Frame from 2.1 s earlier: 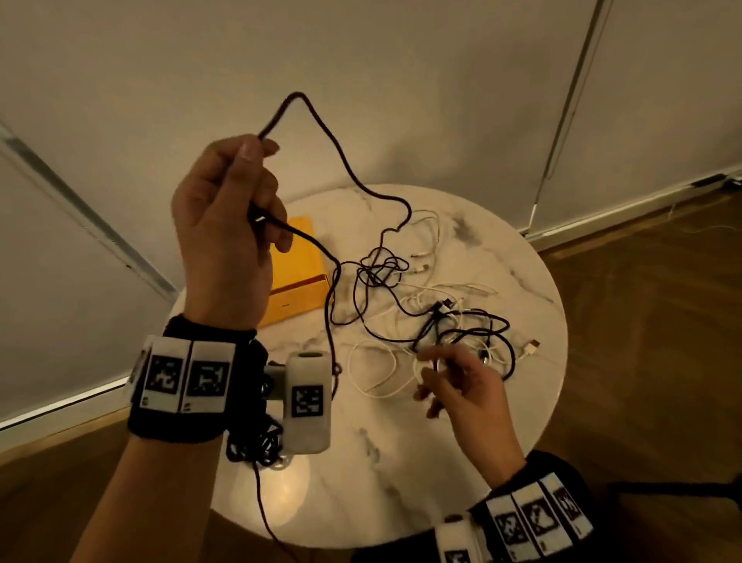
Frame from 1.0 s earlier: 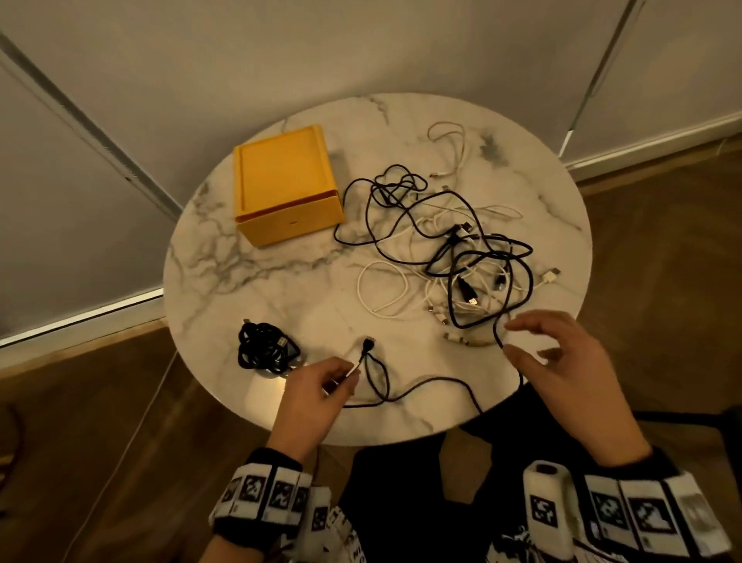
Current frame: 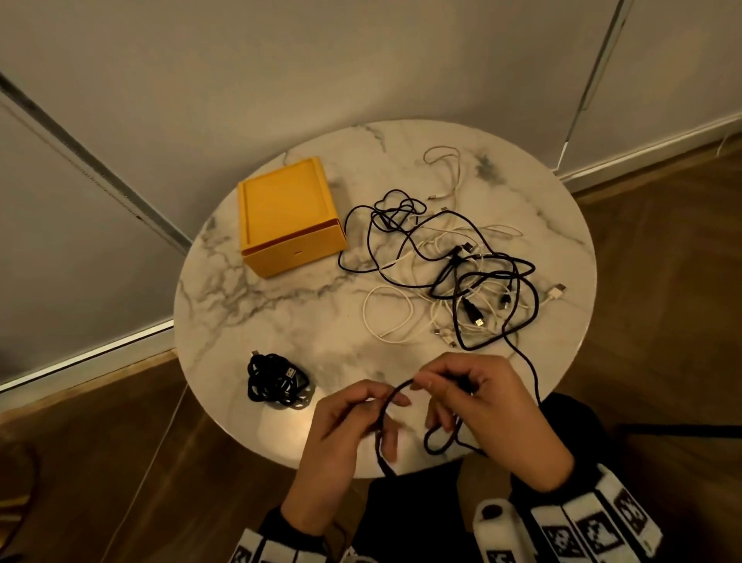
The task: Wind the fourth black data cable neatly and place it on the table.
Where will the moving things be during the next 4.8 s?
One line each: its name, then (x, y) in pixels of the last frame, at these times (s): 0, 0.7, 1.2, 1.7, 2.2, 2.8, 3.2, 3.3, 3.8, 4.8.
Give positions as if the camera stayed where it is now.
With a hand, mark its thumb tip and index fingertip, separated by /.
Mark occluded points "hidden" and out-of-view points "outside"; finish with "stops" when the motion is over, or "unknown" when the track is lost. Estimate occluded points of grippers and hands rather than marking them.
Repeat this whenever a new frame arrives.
black data cable: (403, 385) (376, 348) (361, 335) (356, 322) (375, 320) (388, 351) (390, 385) (390, 396) (385, 421) (379, 375)
left hand: (385, 404)/(407, 410) (328, 358)/(344, 358) (287, 333)/(303, 340) (264, 321)/(285, 328) (336, 325)/(367, 320) (391, 363)/(407, 327) (382, 387)/(407, 360) (383, 396)/(410, 384) (386, 406)/(404, 435) (376, 343)/(408, 332)
right hand: (418, 379)/(413, 391) (418, 385)/(408, 370) (418, 386)/(408, 373) (441, 408)/(429, 400) (410, 359)/(393, 377) (375, 427)/(369, 413) (394, 413)/(374, 402) (393, 420)/(382, 407) (411, 392)/(410, 387) (389, 399)/(388, 417)

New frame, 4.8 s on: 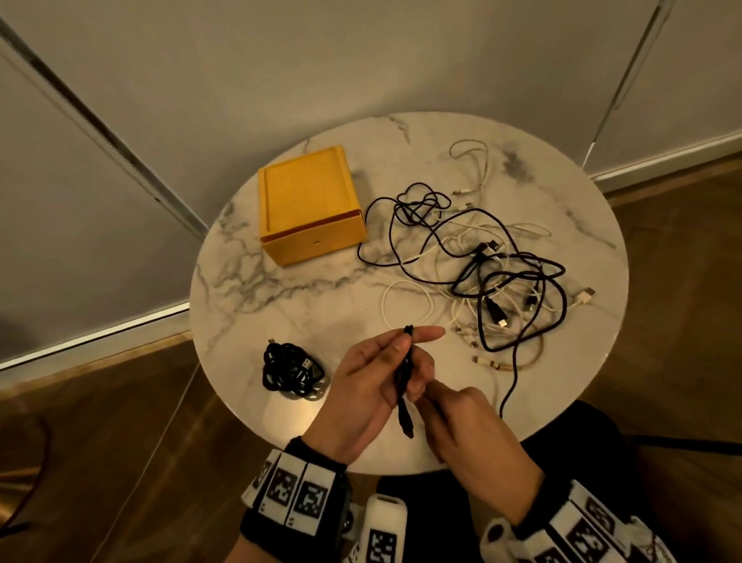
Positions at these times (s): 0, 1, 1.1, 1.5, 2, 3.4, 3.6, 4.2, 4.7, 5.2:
black data cable: (405, 371) (389, 358) (377, 351) (374, 340) (425, 395) (397, 379) (407, 358) (405, 365) (435, 431) (439, 448)
left hand: (404, 339)/(438, 329) (360, 323)/(372, 301) (348, 317)/(360, 295) (344, 310)/(359, 291) (426, 388)/(429, 411) (392, 334)/(423, 350) (399, 323)/(439, 323) (393, 332)/(415, 309) (446, 398)/(480, 421) (452, 404)/(480, 454)
right hand: (414, 397)/(412, 415) (410, 399)/(402, 422) (412, 405)/(395, 419) (407, 407)/(388, 410) (431, 411)/(433, 410) (421, 368)/(399, 352) (431, 343)/(415, 353) (413, 414)/(423, 413) (447, 419)/(461, 402) (452, 408)/(445, 395)

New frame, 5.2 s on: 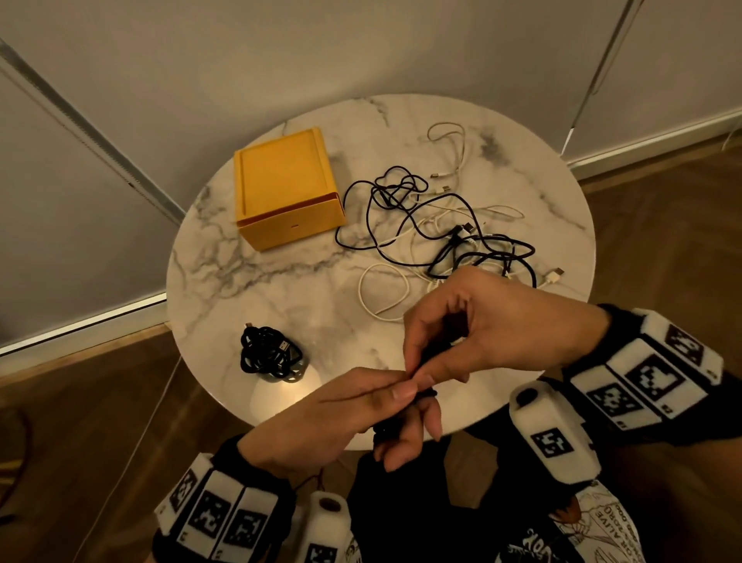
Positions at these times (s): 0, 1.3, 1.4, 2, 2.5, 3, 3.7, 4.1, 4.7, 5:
black data cable: (400, 416) (358, 324) (363, 358) (408, 370) (308, 289) (263, 269) (331, 339) (261, 246) (202, 232) (225, 256)
left hand: (413, 374)/(439, 420) (365, 326)/(383, 323) (371, 325)/(390, 345) (415, 370)/(442, 389) (292, 263)/(337, 248) (250, 248)/(264, 217) (338, 298)/(361, 340) (230, 197)/(275, 226) (176, 194)/(221, 212) (212, 219)/(247, 243)
right hand: (412, 378)/(407, 367) (368, 347)/(378, 352) (366, 342)/(375, 348) (375, 287)/(382, 298) (343, 315)/(359, 345) (325, 359)/(337, 373) (356, 300)/(368, 289) (399, 221)/(403, 227) (371, 114)/(391, 145) (407, 249)/(414, 203)

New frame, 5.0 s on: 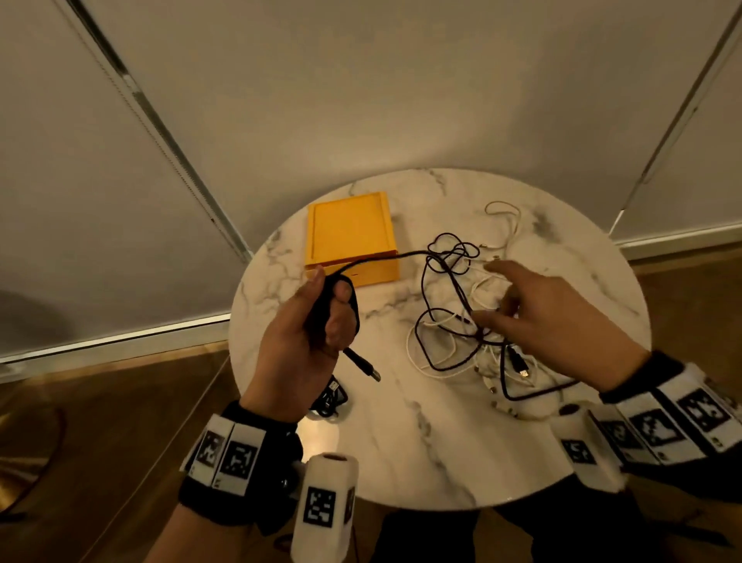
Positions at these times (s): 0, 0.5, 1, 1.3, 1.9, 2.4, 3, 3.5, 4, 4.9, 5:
black data cable: (325, 302) (413, 361) (430, 351) (438, 361) (442, 406) (474, 443) (363, 332) (348, 306) (429, 411) (416, 360) (417, 366)
left hand: (320, 271)/(344, 293) (412, 321)/(441, 374) (429, 329)/(468, 329) (436, 334)/(465, 326) (446, 373)/(460, 415) (502, 448)/(498, 487) (360, 308)/(381, 297) (342, 289)/(352, 273) (456, 389)/(462, 420) (414, 340)/(426, 327) (418, 349)/(429, 334)
right hand: (472, 314)/(479, 273) (446, 321)/(432, 314) (443, 371)/(443, 390) (458, 397)/(447, 400) (435, 426)/(447, 434) (441, 357)/(463, 381) (398, 362)/(392, 389) (367, 404)/(361, 414) (449, 385)/(449, 377) (418, 443)/(402, 425) (421, 443)/(407, 425)

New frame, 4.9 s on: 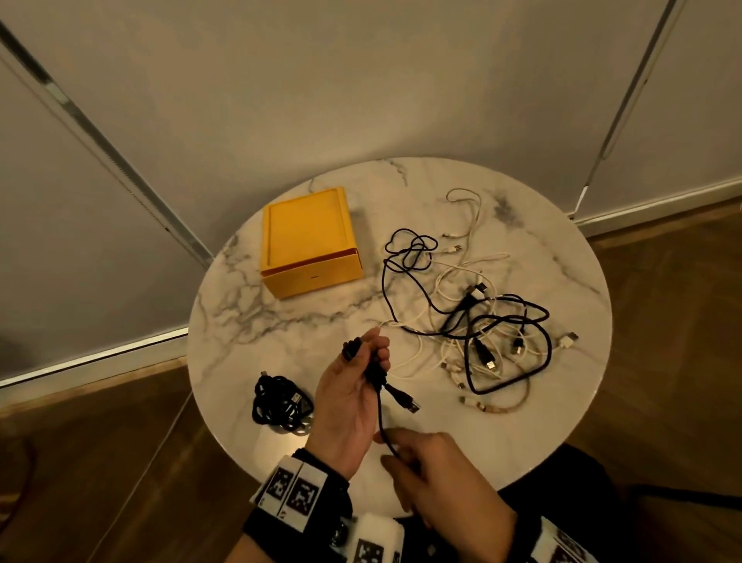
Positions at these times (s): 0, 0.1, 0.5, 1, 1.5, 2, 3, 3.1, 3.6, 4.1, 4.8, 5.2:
black data cable: (372, 367) (374, 373) (391, 387) (384, 407) (389, 429) (400, 432) (402, 433) (400, 434) (406, 436) (394, 445) (402, 456) (406, 462)
left hand: (367, 346)/(381, 331) (373, 355)/(385, 337) (399, 421)/(416, 363) (399, 404)/(416, 410) (404, 406)/(418, 426) (382, 384)/(400, 439) (385, 429)/(391, 426) (387, 432)/(390, 428) (399, 416)/(420, 411) (380, 403)/(404, 403) (383, 412)/(389, 402) (377, 401)/(385, 419)
right hand: (380, 454)/(363, 436) (381, 455)/(368, 436) (417, 419)/(414, 423) (436, 378)/(413, 374) (402, 428)/(397, 420) (402, 435)/(408, 440) (410, 436)/(406, 435) (407, 437)/(404, 438) (402, 437)/(404, 439) (405, 443)/(400, 445) (412, 458)/(405, 461) (417, 460)/(415, 464)

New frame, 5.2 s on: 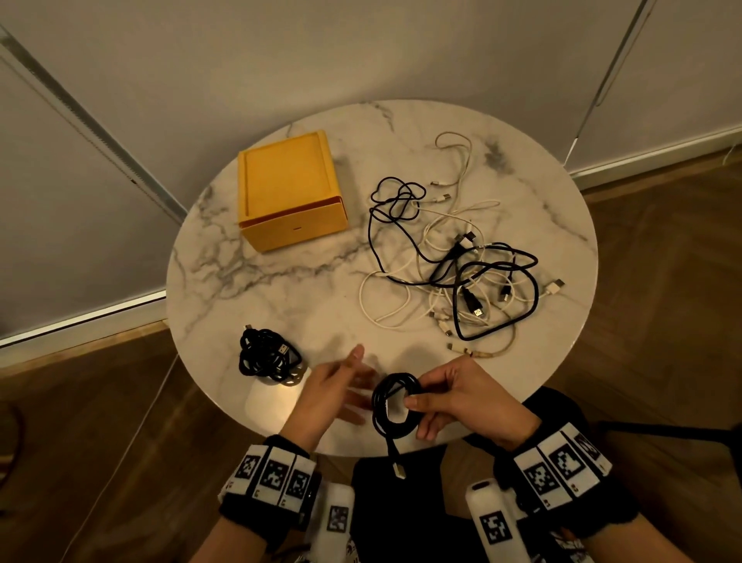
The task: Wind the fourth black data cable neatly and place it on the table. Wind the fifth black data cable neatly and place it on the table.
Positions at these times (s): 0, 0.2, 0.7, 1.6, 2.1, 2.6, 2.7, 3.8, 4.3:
black data cable: (395, 405) (390, 407) (382, 407) (216, 350) (241, 349) (231, 347) stops
thin black data cable: (395, 201) (395, 201) (395, 201) (395, 201) (395, 201) (395, 201) (395, 201) (393, 200) outside
left hand: (365, 348)/(374, 366) (369, 362)/(382, 402) (375, 377)/(390, 381) (216, 344)/(221, 335) (238, 333)/(229, 311) (224, 329)/(220, 318) (218, 332)/(216, 320) (384, 191)/(383, 199) outside
right hand: (405, 402)/(403, 407) (401, 404)/(399, 407) (393, 402)/(388, 404) (386, 360)/(377, 358) (386, 361)/(377, 359) (387, 360)/(378, 361) (387, 361)/(377, 360) (430, 355)/(419, 354) (430, 345)/(420, 347)

